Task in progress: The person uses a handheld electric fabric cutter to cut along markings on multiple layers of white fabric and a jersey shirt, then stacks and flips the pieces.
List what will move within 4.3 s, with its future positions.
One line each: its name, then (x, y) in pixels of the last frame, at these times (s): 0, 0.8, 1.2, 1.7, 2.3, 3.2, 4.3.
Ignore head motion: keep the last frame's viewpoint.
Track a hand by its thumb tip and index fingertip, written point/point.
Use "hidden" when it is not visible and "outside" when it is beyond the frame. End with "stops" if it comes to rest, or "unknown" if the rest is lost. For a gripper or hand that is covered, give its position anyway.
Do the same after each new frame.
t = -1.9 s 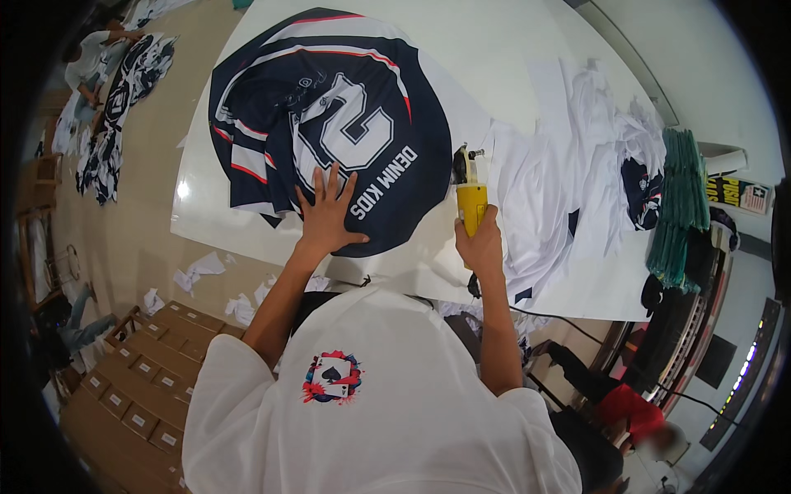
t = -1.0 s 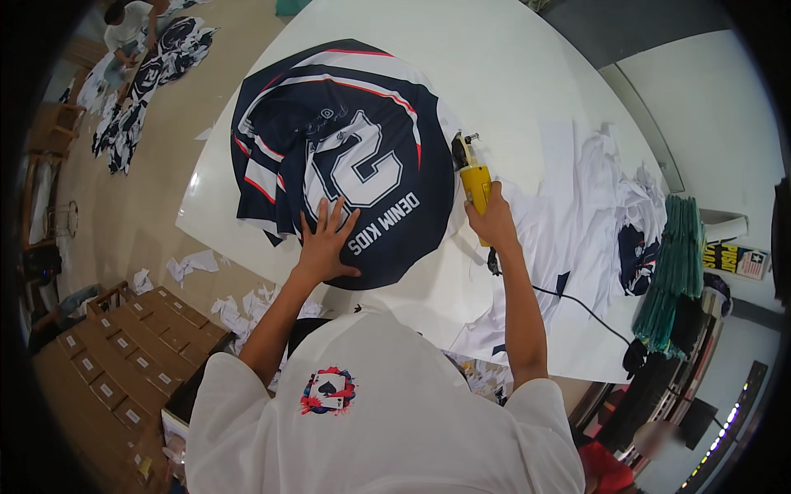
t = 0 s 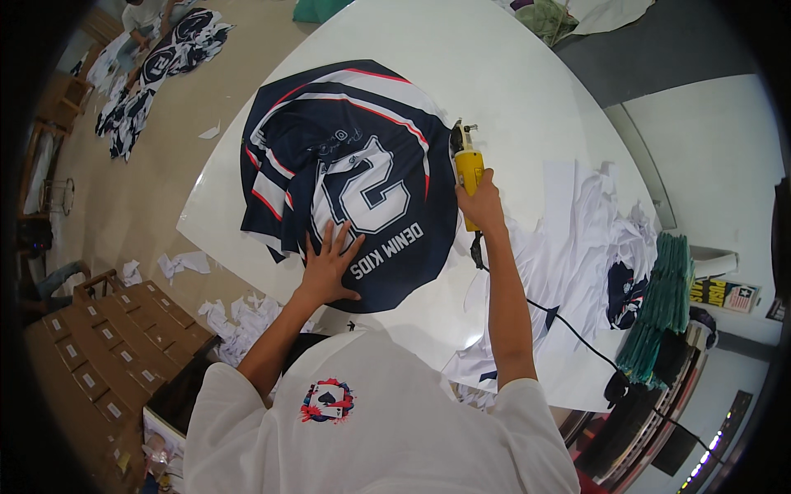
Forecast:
yellow electric fabric cutter: (468, 168) (506, 195) (539, 249) (563, 281) (555, 281) (508, 313) (547, 404)
navy DENIM KIDS 21 jersey panel: (350, 183) (343, 188) (339, 196) (443, 205) (365, 113) (376, 231) hidden
crumpled white fabric scrap: (525, 303) (525, 303) (525, 303) (525, 303) (525, 303) (525, 303) (521, 329)
left hand: (353, 301)/(363, 237) (360, 310)/(356, 267) (355, 136)/(318, 116) (477, 246)/(499, 206) (396, 125)/(360, 94) (357, 296)/(366, 269) (474, 299)/(483, 283)
right hand: (460, 187)/(481, 179) (498, 200)/(517, 202) (531, 253)/(543, 253) (556, 284)/(561, 283) (546, 285)/(553, 282) (496, 315)/(506, 308) (535, 397)/(532, 397)

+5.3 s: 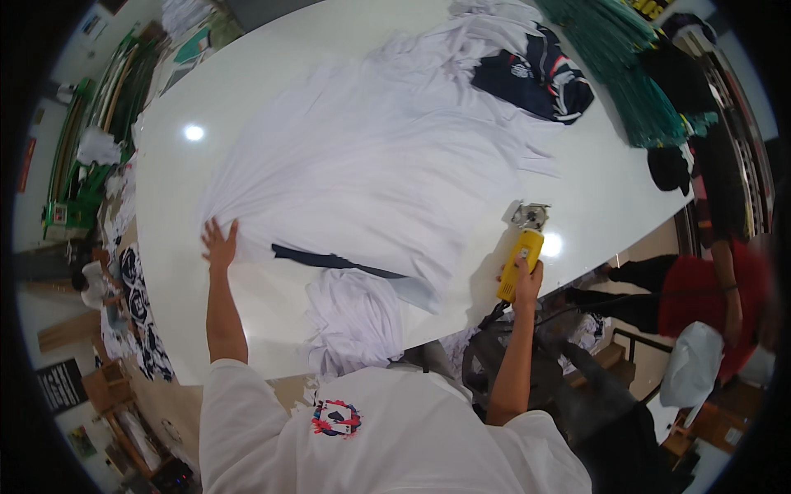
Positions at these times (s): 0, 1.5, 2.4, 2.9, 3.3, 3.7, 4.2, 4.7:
yellow electric fabric cutter: (525, 252) (419, 197) (419, 197) (419, 197) (419, 197) (419, 197) (435, 220) (398, 284)
white DK 21 fabric panel with navy stripe: (358, 185) (254, 253) (197, 132) (225, 178) (247, 184) (252, 193) (246, 203) (243, 222)
left hand: (236, 223)/(211, 218) (221, 309)/(215, 296) (57, 225)/(50, 215) (148, 298)/(144, 287) (199, 293)/(186, 281) (208, 300)/(188, 292) (225, 282)/(200, 270) unknown
right hand: (520, 257)/(522, 259) (361, 274)/(364, 264) unknown

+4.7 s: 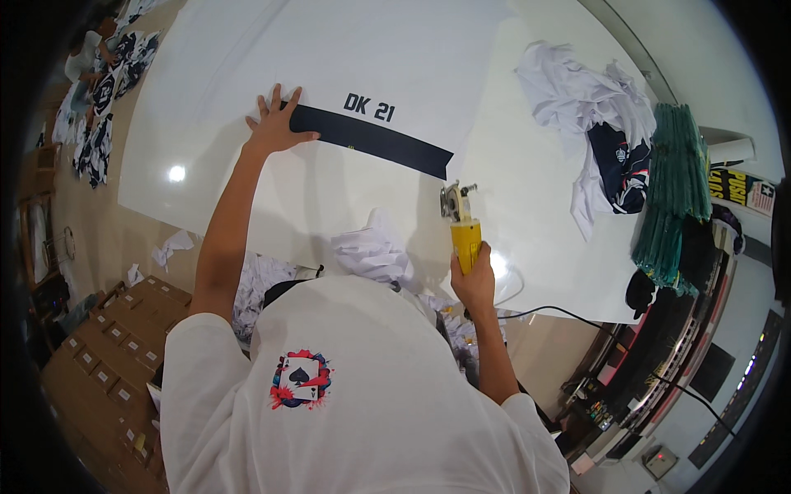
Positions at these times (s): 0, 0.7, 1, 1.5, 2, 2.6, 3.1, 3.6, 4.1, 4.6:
yellow electric fabric cutter: (466, 237) (466, 205) (462, 201) (463, 183) (479, 156) (457, 212) (451, 179) (436, 160) (413, 117) (412, 77)
white DK 21 fabric panel with navy stripe: (346, 74) (346, 74) (346, 74) (346, 74) (346, 74) (332, 81) stops
right hand: (456, 257)/(478, 245) (457, 225)/(480, 215) (452, 221)/(475, 215) (453, 199)/(476, 202) (470, 167)/(493, 174) (458, 234)/(479, 215) (452, 202)/(472, 183) (438, 184)/(459, 169) (418, 142)/(445, 134) (414, 100)/(443, 100)

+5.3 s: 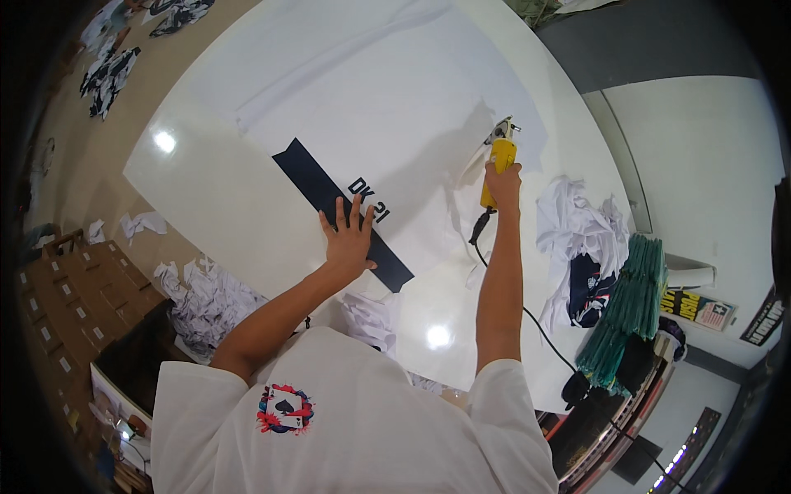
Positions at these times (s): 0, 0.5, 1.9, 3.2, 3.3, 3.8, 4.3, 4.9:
yellow electric fabric cutter: (501, 157) (506, 179) (491, 124) (529, 295) (518, 295) (491, 215) (479, 264) (460, 264)
white DK 21 fabric panel with navy stripe: (389, 148) (381, 164) (384, 160) (418, 113) (425, 107) (392, 110) (377, 115) (377, 115)
large white fabric offcut: hidden hidden hidden (533, 195) (533, 187) (515, 174) stops
left hand: (373, 268)/(369, 208) (353, 276)/(355, 214) (357, 279)/(357, 217) (492, 187)/(505, 149) (445, 168)/(440, 122) (387, 189)/(374, 130) (390, 222)/(384, 162) (384, 218)/(373, 159)
right hand: (489, 162)/(510, 169) (503, 195)/(516, 187) (483, 135)/(502, 136) (525, 301)/(527, 301) (512, 301)/(516, 299) (485, 221)/(490, 224) (470, 271)/(485, 268) (453, 281)/(473, 269)

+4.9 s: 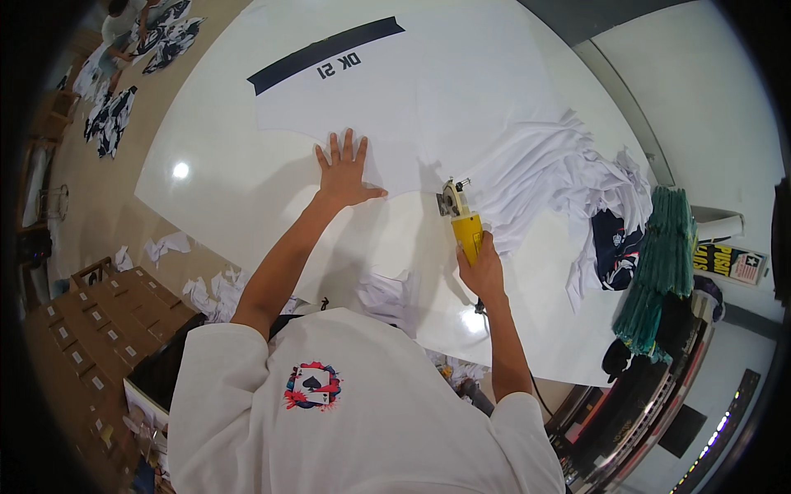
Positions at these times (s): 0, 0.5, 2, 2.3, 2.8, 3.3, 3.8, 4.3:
yellow electric fabric cutter: (466, 231) (463, 213) (440, 101) (441, 87) (449, 65) (468, 76) (463, 62) (446, 46)
right hand: (461, 249)/(481, 235) (458, 234)/(478, 220) (428, 113)/(453, 114) (426, 97)/(454, 100) (434, 71)/(464, 74) (463, 87)/(483, 80) (466, 76)/(477, 63) (450, 61)/(463, 48)

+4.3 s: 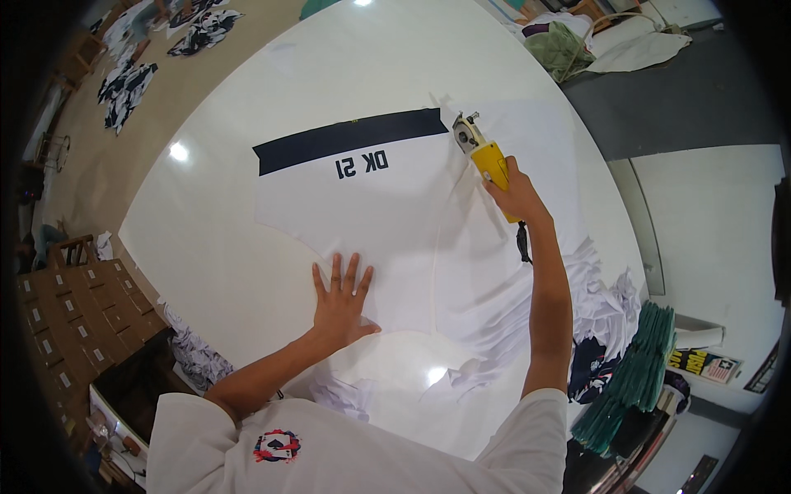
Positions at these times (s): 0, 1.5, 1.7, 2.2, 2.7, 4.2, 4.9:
yellow electric fabric cutter: (488, 162) (474, 118) (487, 181) (493, 413) (486, 444) (508, 444) (514, 452)
white DK 21 fabric panel with navy stripe: (368, 207) (364, 219) (343, 273) (232, 113) hidden hidden hidden
navy and white printed jersey sheet: (590, 368) (590, 368) (590, 368) (590, 368) (590, 368) (599, 389) (580, 440)
large white fabric offcut: (504, 266) (504, 266) (504, 266) (504, 266) (559, 317) (575, 305) (575, 305)
left hand: (377, 330)/(368, 268) (364, 325)/(367, 288) (340, 334)/(355, 318) (249, 178)/(246, 152) (460, 318)/(477, 297) (575, 373)/(574, 369) (643, 466)/(663, 440)
right hand: (488, 184)/(505, 167) (472, 133)/(495, 133) (484, 187)/(496, 192) (487, 408)/(491, 404) (479, 441)/(473, 440) (504, 443)/(494, 444) (516, 383)/(547, 370)

